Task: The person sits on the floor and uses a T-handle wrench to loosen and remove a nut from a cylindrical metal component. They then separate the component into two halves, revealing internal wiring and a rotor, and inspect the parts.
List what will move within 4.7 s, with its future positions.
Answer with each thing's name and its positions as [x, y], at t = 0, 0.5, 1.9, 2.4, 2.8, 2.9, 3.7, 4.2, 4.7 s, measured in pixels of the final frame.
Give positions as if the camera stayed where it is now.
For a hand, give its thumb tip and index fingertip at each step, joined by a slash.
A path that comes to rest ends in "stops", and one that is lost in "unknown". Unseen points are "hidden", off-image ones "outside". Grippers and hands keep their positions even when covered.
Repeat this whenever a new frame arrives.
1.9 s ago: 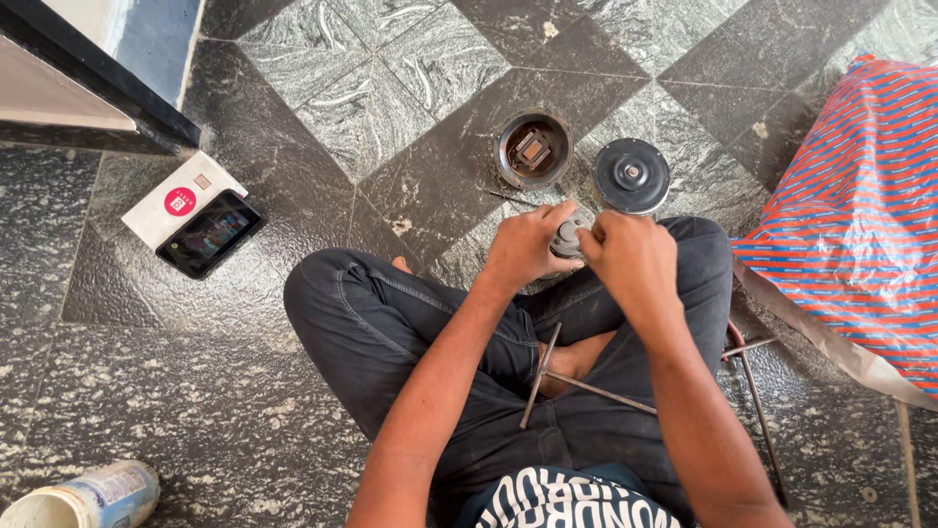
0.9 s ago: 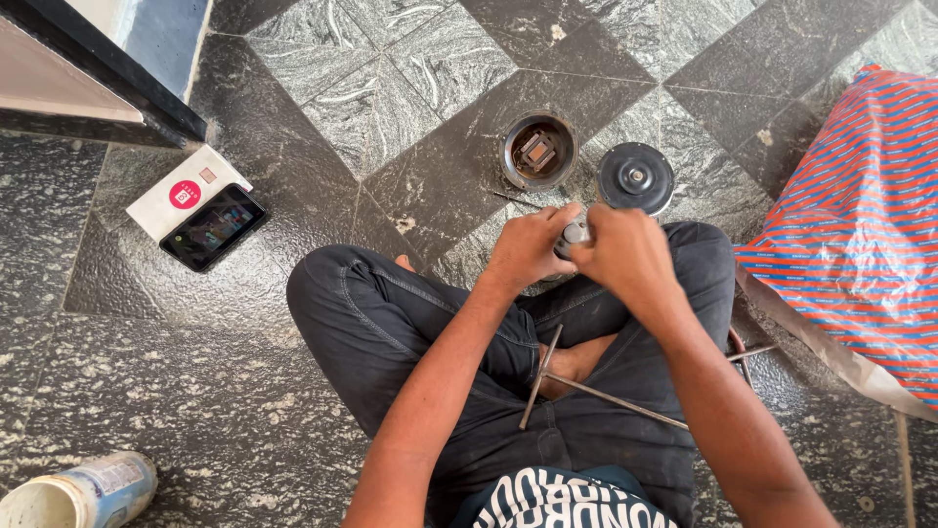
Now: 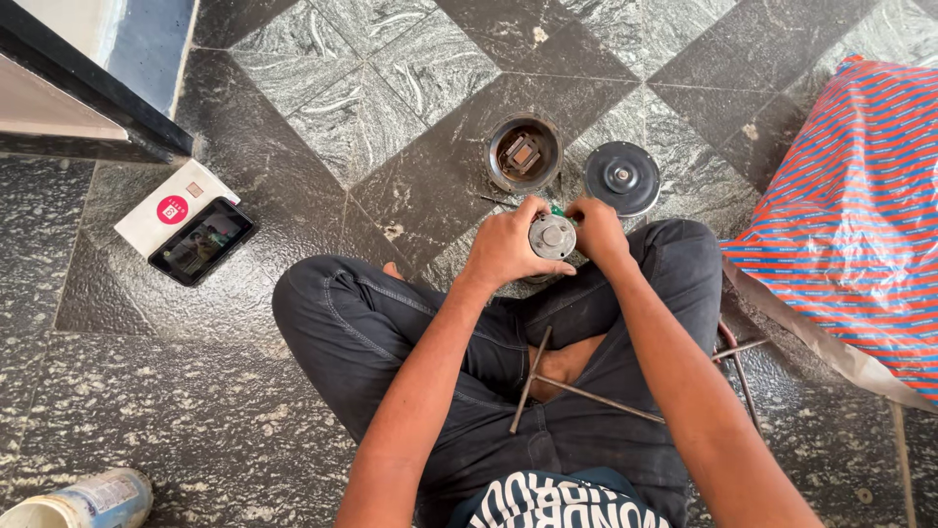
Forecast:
cylindrical metal motor: [551, 238] [544, 240] [503, 240] [493, 254] [497, 256] [497, 254] [508, 237] [518, 241] [522, 241]
metal T-handle wrench: [592, 396] [592, 396] [592, 396] [592, 396] [592, 396] [592, 396] [592, 396] [566, 372] [701, 285]
left hand: [572, 270]/[544, 212] [480, 180]/[518, 179] [500, 237]/[471, 224] [479, 224]/[444, 217] [479, 222]/[446, 233] [478, 220]/[447, 233] [508, 255]/[524, 207] [513, 260]/[518, 222] [520, 261]/[513, 226]
right hand: [557, 217]/[560, 203] [534, 267]/[553, 209] [519, 267]/[524, 214] [505, 298]/[512, 236] [511, 286]/[506, 233] [511, 281]/[505, 231] [507, 259]/[514, 228] [515, 375]/[517, 354] [690, 250]/[724, 243]

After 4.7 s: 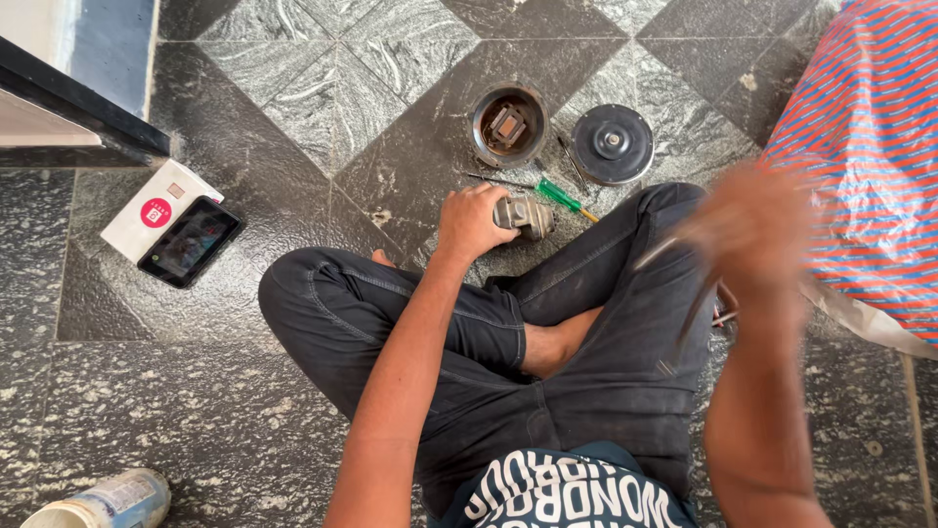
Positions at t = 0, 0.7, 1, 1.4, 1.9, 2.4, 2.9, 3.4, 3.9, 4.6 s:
metal T-handle wrench: [696, 249] [611, 167] [602, 168] [604, 163] [606, 165] [590, 171] [588, 162] [586, 150] [586, 157] [573, 162]
left hand: [515, 236]/[506, 201] [516, 238]/[509, 194] [518, 237]/[513, 194] [526, 232]/[513, 187] [528, 231]/[516, 188] [530, 233]/[513, 198] [527, 226]/[514, 191] [525, 221]/[505, 182] [526, 222]/[512, 180] [517, 219]/[498, 177]
right hand: [684, 213]/[721, 203] [682, 114]/[690, 129] [670, 121]/[679, 131] [659, 118]/[677, 123] [658, 126]/[680, 129] [640, 135]/[668, 139] [646, 119]/[660, 125] [723, 61]/[684, 62] [656, 109]/[641, 107] [576, 135]/[585, 128]

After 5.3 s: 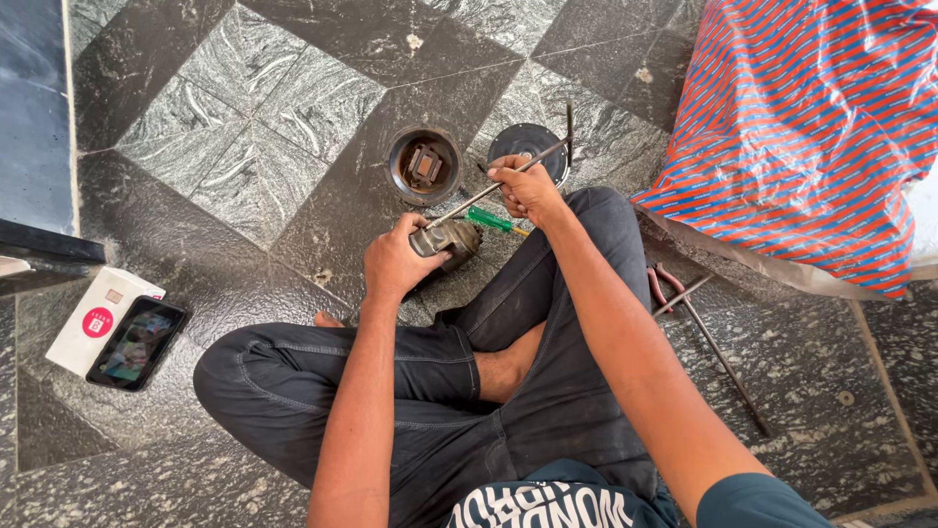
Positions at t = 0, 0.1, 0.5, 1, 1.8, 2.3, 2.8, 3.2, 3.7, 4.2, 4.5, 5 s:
metal T-handle wrench: [497, 185] [497, 184] [498, 183] [505, 183] [505, 179] [504, 178] [505, 178] [508, 182] [505, 181] [507, 181] [525, 182] [519, 188]
left hand: [453, 255]/[427, 219] [454, 255]/[427, 219] [457, 254]/[429, 219] [459, 254]/[430, 218] [461, 254]/[433, 219] [461, 253]/[432, 216] [462, 254]/[434, 217] [462, 253]/[432, 217] [462, 254]/[433, 216] [463, 252]/[435, 214] [465, 251]/[434, 212] [477, 250]/[436, 219]
right hand: [481, 160]/[486, 162] [481, 162]/[489, 157] [486, 166]/[490, 162] [480, 167]/[490, 151] [475, 163]/[477, 158] [483, 161]/[485, 166] [483, 176]/[488, 167] [477, 167]/[479, 164] [481, 165]/[486, 167] [478, 169]/[491, 157] [498, 175]/[508, 161] [489, 177]/[498, 176]

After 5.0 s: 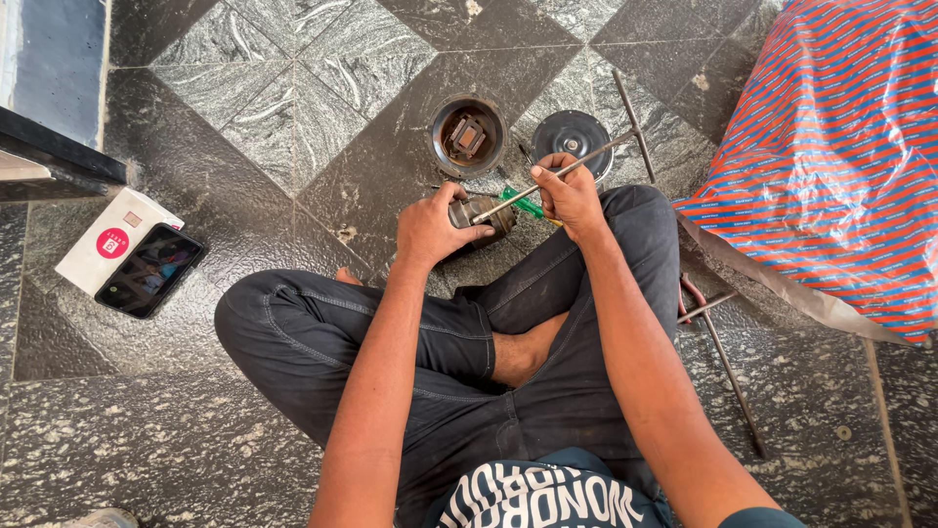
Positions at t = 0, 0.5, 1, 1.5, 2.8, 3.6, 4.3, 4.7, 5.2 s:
right hand: [529, 160]/[537, 161] [520, 157]/[521, 190] [596, 108]/[630, 107] [603, 102]/[616, 115] [643, 133]/[647, 99] [599, 128]/[584, 132] [547, 143]/[561, 132] [548, 134]/[545, 139] [538, 152]/[551, 126]

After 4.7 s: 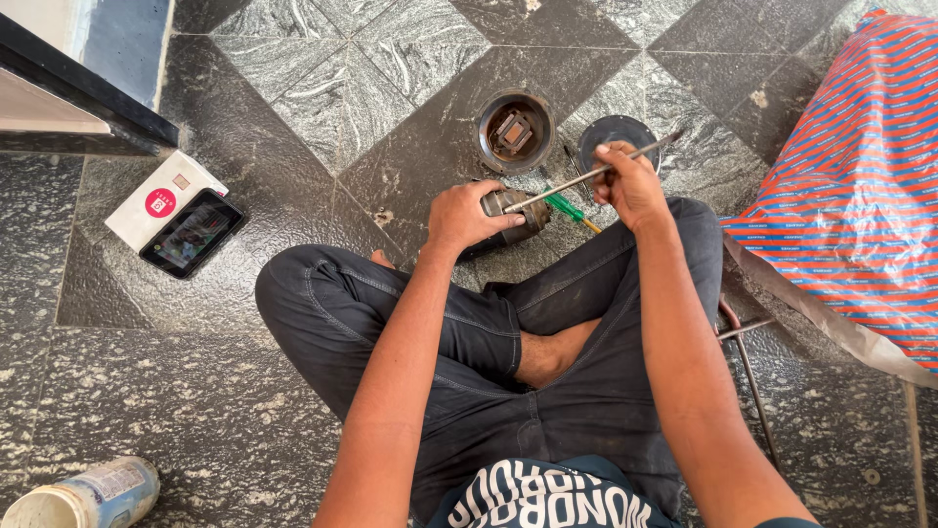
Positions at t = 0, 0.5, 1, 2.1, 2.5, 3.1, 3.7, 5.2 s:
right hand: [594, 138]/[591, 143] [583, 155]/[598, 130] [589, 140]/[578, 149] [568, 161]/[573, 142] [574, 161]/[577, 154] [563, 160]/[579, 136] [564, 155]/[563, 154] [567, 153]/[559, 157]

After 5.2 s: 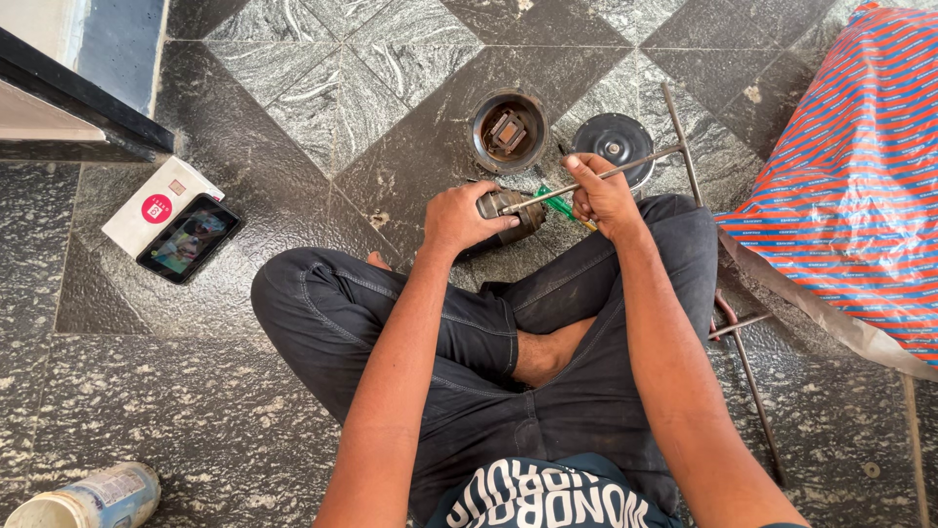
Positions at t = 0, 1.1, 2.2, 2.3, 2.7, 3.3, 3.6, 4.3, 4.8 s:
metal T-handle wrench: [594, 179] [594, 182] [595, 179] [592, 177] [588, 172] [591, 171] [620, 156] [708, 133] [722, 135]
right hand: [562, 152]/[554, 156] [555, 163]/[556, 149] [554, 161]/[559, 144] [553, 166]/[566, 143] [557, 163]/[560, 153] [550, 166]/[560, 146] [592, 151]/[607, 141] [702, 105]/[694, 110] [693, 111]/[687, 129]

